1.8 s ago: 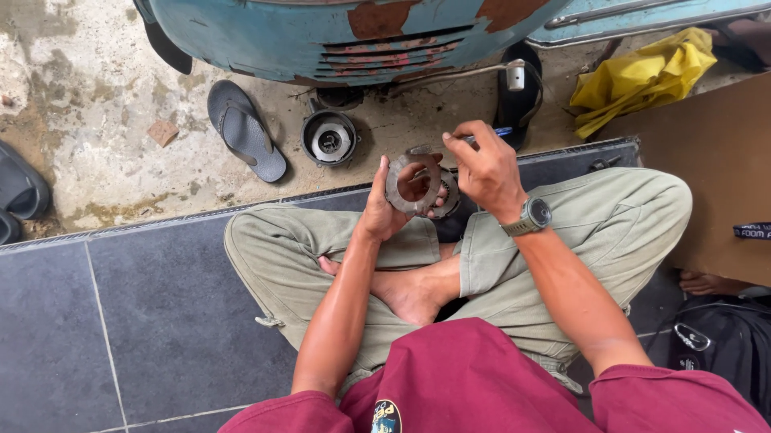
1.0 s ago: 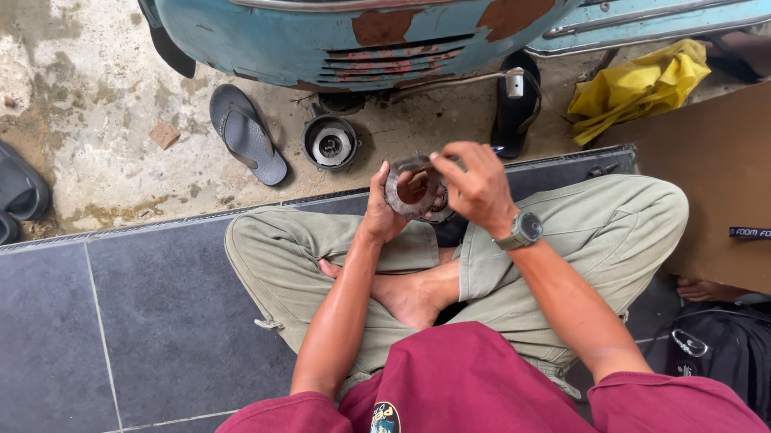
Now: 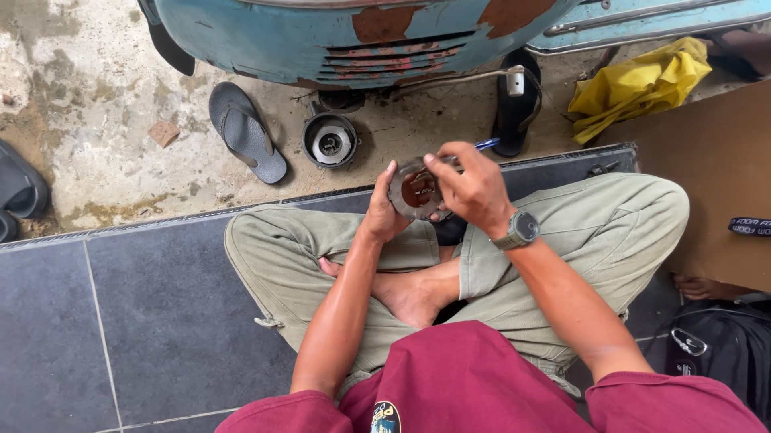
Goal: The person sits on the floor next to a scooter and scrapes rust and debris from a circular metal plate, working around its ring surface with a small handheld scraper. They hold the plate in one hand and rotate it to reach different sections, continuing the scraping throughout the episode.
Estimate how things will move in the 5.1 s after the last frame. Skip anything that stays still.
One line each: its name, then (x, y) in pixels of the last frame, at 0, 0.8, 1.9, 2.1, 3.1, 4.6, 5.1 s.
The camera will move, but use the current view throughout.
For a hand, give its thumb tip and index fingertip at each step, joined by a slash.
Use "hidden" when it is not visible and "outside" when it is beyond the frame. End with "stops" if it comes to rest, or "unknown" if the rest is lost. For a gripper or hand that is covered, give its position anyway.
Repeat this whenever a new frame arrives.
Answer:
ring-shaped metal plate: (417, 189) (419, 189) (421, 196) (417, 200) stops
blue-handled scraper: (460, 156) (463, 152) (462, 143) (445, 149) (441, 148) (440, 149) (446, 142)
left hand: (389, 165)/(428, 164) (384, 161)/(435, 168) (396, 161)/(437, 178) (393, 168)/(431, 179) (396, 169)/(435, 190) (396, 166)/(439, 194) (399, 164)/(441, 191)
right hand: (438, 166)/(426, 161) (434, 163)/(422, 154) (432, 166)/(425, 153) (417, 183)/(410, 171) (414, 195)/(404, 185) (423, 187)/(407, 184) (431, 174)/(411, 171)

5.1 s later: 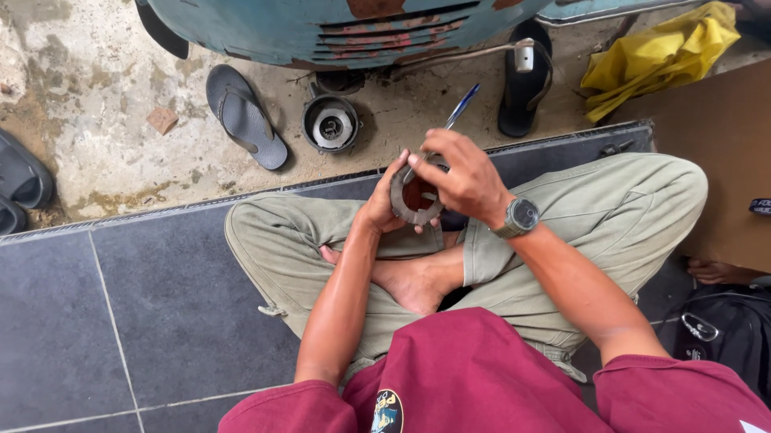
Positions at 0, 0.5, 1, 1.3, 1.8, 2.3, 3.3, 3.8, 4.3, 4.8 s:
ring-shaped metal plate: (418, 194) (417, 191) (419, 184) (417, 182) (416, 178) (421, 183) stops
blue-handled scraper: (445, 130) (440, 142) (457, 136) (454, 141) (455, 137) (457, 139) (456, 133) (459, 125) (451, 136) (463, 124)
left hand: (398, 152)/(442, 180) (392, 153)/(435, 167) (384, 149)/(435, 160) (386, 150)/(431, 157) (385, 149)/(435, 157) (389, 152)/(439, 165) (391, 153)/(440, 173) (391, 151)/(443, 163) (395, 157)/(434, 167) (393, 153)/(441, 166)
right hand: (430, 163)/(409, 161) (425, 176)/(403, 172) (433, 159)/(408, 155) (434, 157)/(409, 152) (435, 157)/(410, 154) (433, 158)/(413, 152) (420, 169)/(413, 161) (429, 156)/(419, 148) (416, 172)/(408, 166) (429, 154)/(423, 147)

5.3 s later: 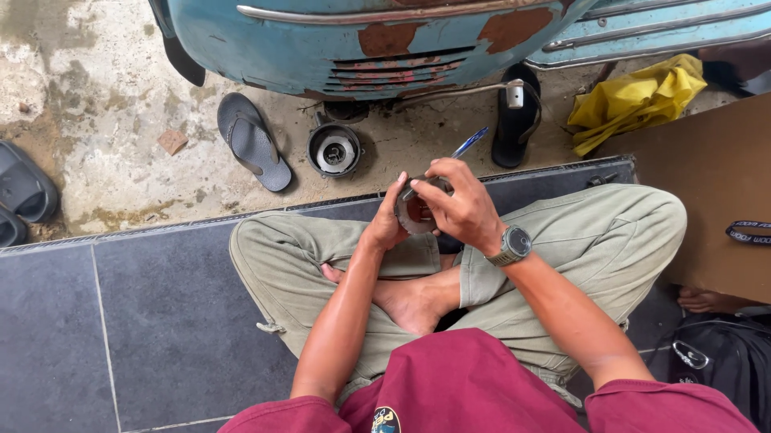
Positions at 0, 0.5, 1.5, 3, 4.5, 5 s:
right hand: (418, 191)/(412, 183) (431, 178)/(425, 171) (430, 180)/(422, 174) (432, 179)/(423, 173) (429, 177)/(422, 170) (421, 191)/(412, 183)

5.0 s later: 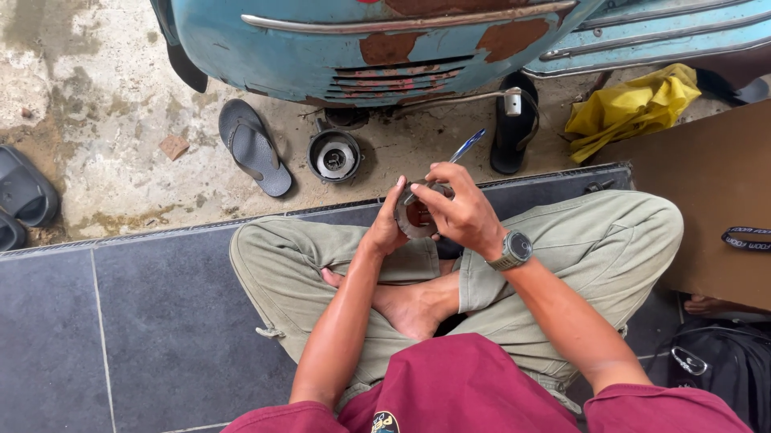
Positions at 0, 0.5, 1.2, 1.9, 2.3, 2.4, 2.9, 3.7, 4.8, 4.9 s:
right hand: (421, 195)/(412, 187) (429, 184)/(420, 177) (425, 191)/(414, 185) (429, 185)/(420, 180) (429, 184)/(420, 177) (424, 189)/(418, 183) (430, 181)/(421, 175) (424, 191)/(416, 186) stops

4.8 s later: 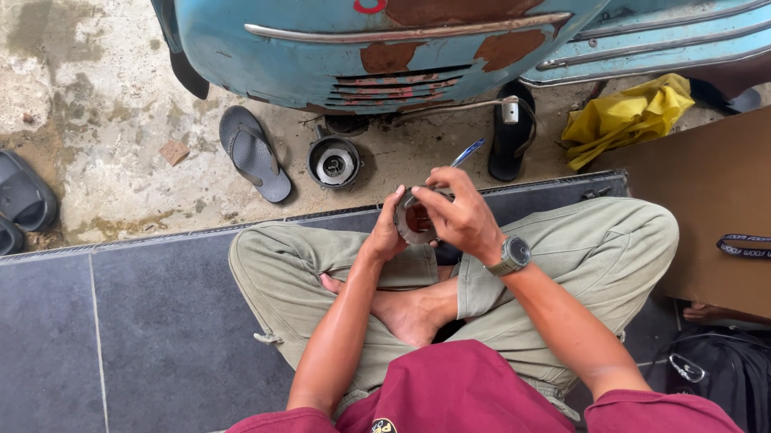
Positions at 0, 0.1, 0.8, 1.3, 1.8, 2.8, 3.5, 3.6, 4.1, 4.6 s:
right hand: (423, 196)/(415, 191) (420, 200)/(412, 194) (430, 190)/(422, 182) (421, 202)/(413, 195) (431, 191)/(423, 184) (427, 196)/(420, 188) (427, 198)/(417, 190) (436, 188)/(425, 179) (426, 199)/(416, 193) (427, 200)/(417, 193)

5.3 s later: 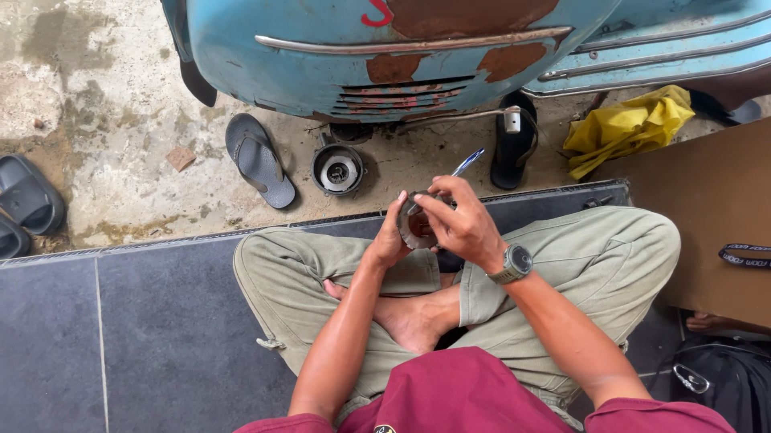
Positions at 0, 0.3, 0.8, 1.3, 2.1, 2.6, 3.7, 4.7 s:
right hand: (425, 206)/(419, 198) (424, 206)/(418, 198) (428, 202)/(421, 195) (434, 194)/(426, 186) (430, 201)/(421, 193) (437, 191)/(428, 184) (432, 200)/(423, 192) (431, 201)/(421, 195)

